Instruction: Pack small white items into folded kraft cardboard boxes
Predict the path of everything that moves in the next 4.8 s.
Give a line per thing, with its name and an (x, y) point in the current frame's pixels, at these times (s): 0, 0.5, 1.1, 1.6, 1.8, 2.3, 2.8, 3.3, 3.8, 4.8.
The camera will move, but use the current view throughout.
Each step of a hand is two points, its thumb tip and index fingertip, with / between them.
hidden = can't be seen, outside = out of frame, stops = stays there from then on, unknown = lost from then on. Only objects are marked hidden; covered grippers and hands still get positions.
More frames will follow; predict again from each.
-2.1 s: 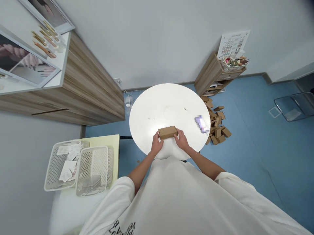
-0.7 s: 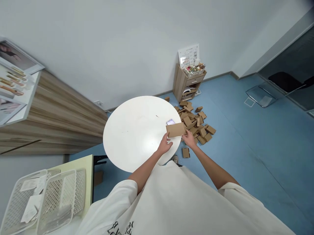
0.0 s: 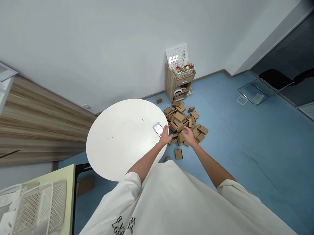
small clear plastic case: hidden hidden hidden hidden hidden outside outside (21, 222) (99, 166) (130, 152)
left hand: (172, 135)/(170, 125) (164, 137)/(162, 128) (129, 154)/(125, 145) (67, 197)/(62, 189) (42, 221)/(34, 214) outside outside (14, 232)/(10, 224) (93, 173)/(95, 166) (130, 160)/(130, 155)
right hand: (182, 131)/(184, 126) (173, 133)/(173, 130) (140, 145)/(140, 140) (78, 183)/(79, 179) (55, 202)/(55, 198) (34, 231)/(29, 232) (30, 231)/(36, 227) (25, 214)/(33, 212) (104, 162)/(106, 160) (135, 152)/(132, 149)

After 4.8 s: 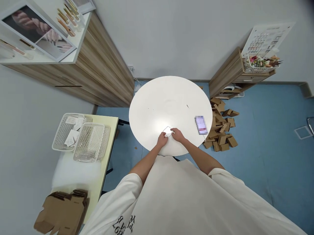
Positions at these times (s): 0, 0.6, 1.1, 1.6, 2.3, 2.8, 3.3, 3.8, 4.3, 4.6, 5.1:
small clear plastic case: (168, 131) (167, 130) (165, 131) (165, 129) (162, 134) (164, 131) (164, 131) (164, 131) (164, 130) (164, 129) (166, 127)
left hand: (167, 139)/(166, 134) (165, 138)/(165, 132) (161, 130)/(161, 128) (161, 129)/(161, 128) (160, 134)/(158, 131) (161, 132)/(161, 129) (161, 131)/(161, 129) (161, 130)/(162, 128) (160, 137)/(159, 130) stops
right hand: (173, 134)/(170, 130) (172, 135)/(170, 131) (169, 131)/(167, 130) (168, 130)/(166, 130) (166, 136)/(165, 133) (167, 132)/(165, 131) (167, 132)/(164, 133) (167, 133)/(164, 133) (171, 129)/(170, 125) (169, 134)/(168, 132) (169, 133)/(169, 129)

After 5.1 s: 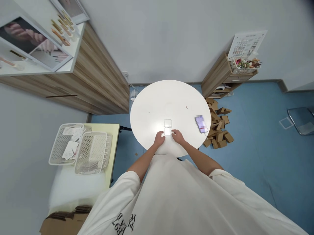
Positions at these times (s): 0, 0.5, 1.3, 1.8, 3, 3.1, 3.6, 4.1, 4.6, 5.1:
small white card of dark press-on nails: hidden hidden hidden hidden (99, 134) (108, 132) (152, 127) (169, 131) stops
left hand: (164, 137)/(164, 132) (147, 139)/(146, 135) (79, 153)/(80, 148) (65, 156)/(65, 157) (94, 138)/(98, 135) (105, 135)/(107, 133) (149, 128)/(149, 128) (164, 134)/(163, 132) (162, 129)/(162, 126) (164, 123)/(163, 121)
right hand: (173, 134)/(171, 131) (157, 133)/(153, 132) (97, 147)/(95, 147) (78, 149)/(75, 150) (102, 132)/(103, 130) (111, 131)/(112, 127) (156, 128)/(157, 127) (173, 133)/(172, 132) (174, 128)/(172, 126) (173, 120)/(171, 121)

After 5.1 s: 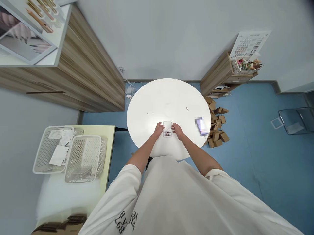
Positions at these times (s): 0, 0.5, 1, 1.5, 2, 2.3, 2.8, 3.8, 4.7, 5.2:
small clear plastic case: (167, 130) (168, 130) (167, 130) (167, 130) (167, 130) (158, 129) (147, 129) stops
small white card of dark press-on nails: (167, 134) (168, 131) (167, 130) (168, 130) (167, 130) (158, 129) (147, 129) stops
left hand: (165, 126)/(163, 123) (164, 131)/(165, 128) (162, 142)/(166, 136) (162, 145)/(166, 138) (162, 145)/(166, 139) (156, 145)/(159, 138) (144, 143)/(147, 137) (132, 183)/(134, 174) (92, 202)/(88, 198) (89, 202)/(89, 199)
right hand: (174, 123)/(172, 124) (176, 126)/(172, 126) (173, 140)/(171, 133) (173, 142)/(170, 133) (172, 142)/(169, 133) (164, 141)/(161, 133) (151, 140)/(149, 131) (145, 169)/(141, 163) (105, 204)/(105, 198) (104, 205)/(104, 199)

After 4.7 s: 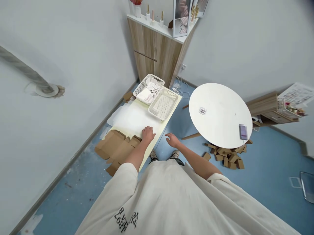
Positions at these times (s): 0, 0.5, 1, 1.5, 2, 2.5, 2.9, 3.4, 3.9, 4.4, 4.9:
translucent white foam wrap sheet: (135, 119) (137, 119) (137, 122) (142, 125) (184, 127) (206, 120) (211, 119) (210, 117) (214, 115) (217, 113) (217, 114)
left hand: (155, 133)/(152, 130) (152, 132)/(152, 131) (148, 130)/(150, 131) (159, 137)/(160, 137) (180, 132)/(182, 130) (202, 125)/(202, 121) (205, 124)/(205, 121) (205, 123)/(206, 121) (207, 119)/(208, 116) (204, 113)/(206, 111) (209, 114)/(210, 111)
right hand: (167, 138)/(165, 136) (166, 138)/(164, 136) (164, 137)/(161, 135) (166, 130)/(163, 125) (199, 127)/(198, 121) (221, 122)/(220, 118) (224, 124)/(223, 120) (220, 126)/(216, 122) (221, 127)/(219, 126) (218, 126)/(215, 123) (222, 129)/(218, 126)

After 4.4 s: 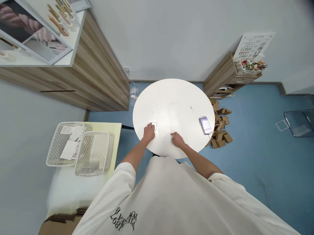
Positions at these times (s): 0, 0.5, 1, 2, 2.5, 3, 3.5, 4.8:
small clear plastic case: (154, 126) (157, 127) (171, 129) (169, 131) (170, 132) hidden hidden hidden
small white card of dark press-on nails: (154, 126) (158, 127) (172, 129) (169, 131) hidden hidden hidden hidden
translucent white foam wrap sheet: (169, 121) (170, 122) (170, 122) (170, 123) (170, 126) (170, 127) (169, 131) (172, 132)
left hand: (152, 132)/(155, 126) (157, 132)/(158, 126) (170, 134)/(173, 128) (166, 136)/(165, 134) (166, 132)/(167, 127) (168, 137)/(170, 130) (168, 139)/(168, 133) (167, 137)/(170, 128)
right hand: (173, 138)/(171, 134) (179, 140)/(176, 136) (178, 144)/(175, 140) (174, 136)/(175, 135) (176, 131)/(177, 133) (176, 130)/(176, 131) (174, 138)/(171, 134) (177, 132)/(180, 130)

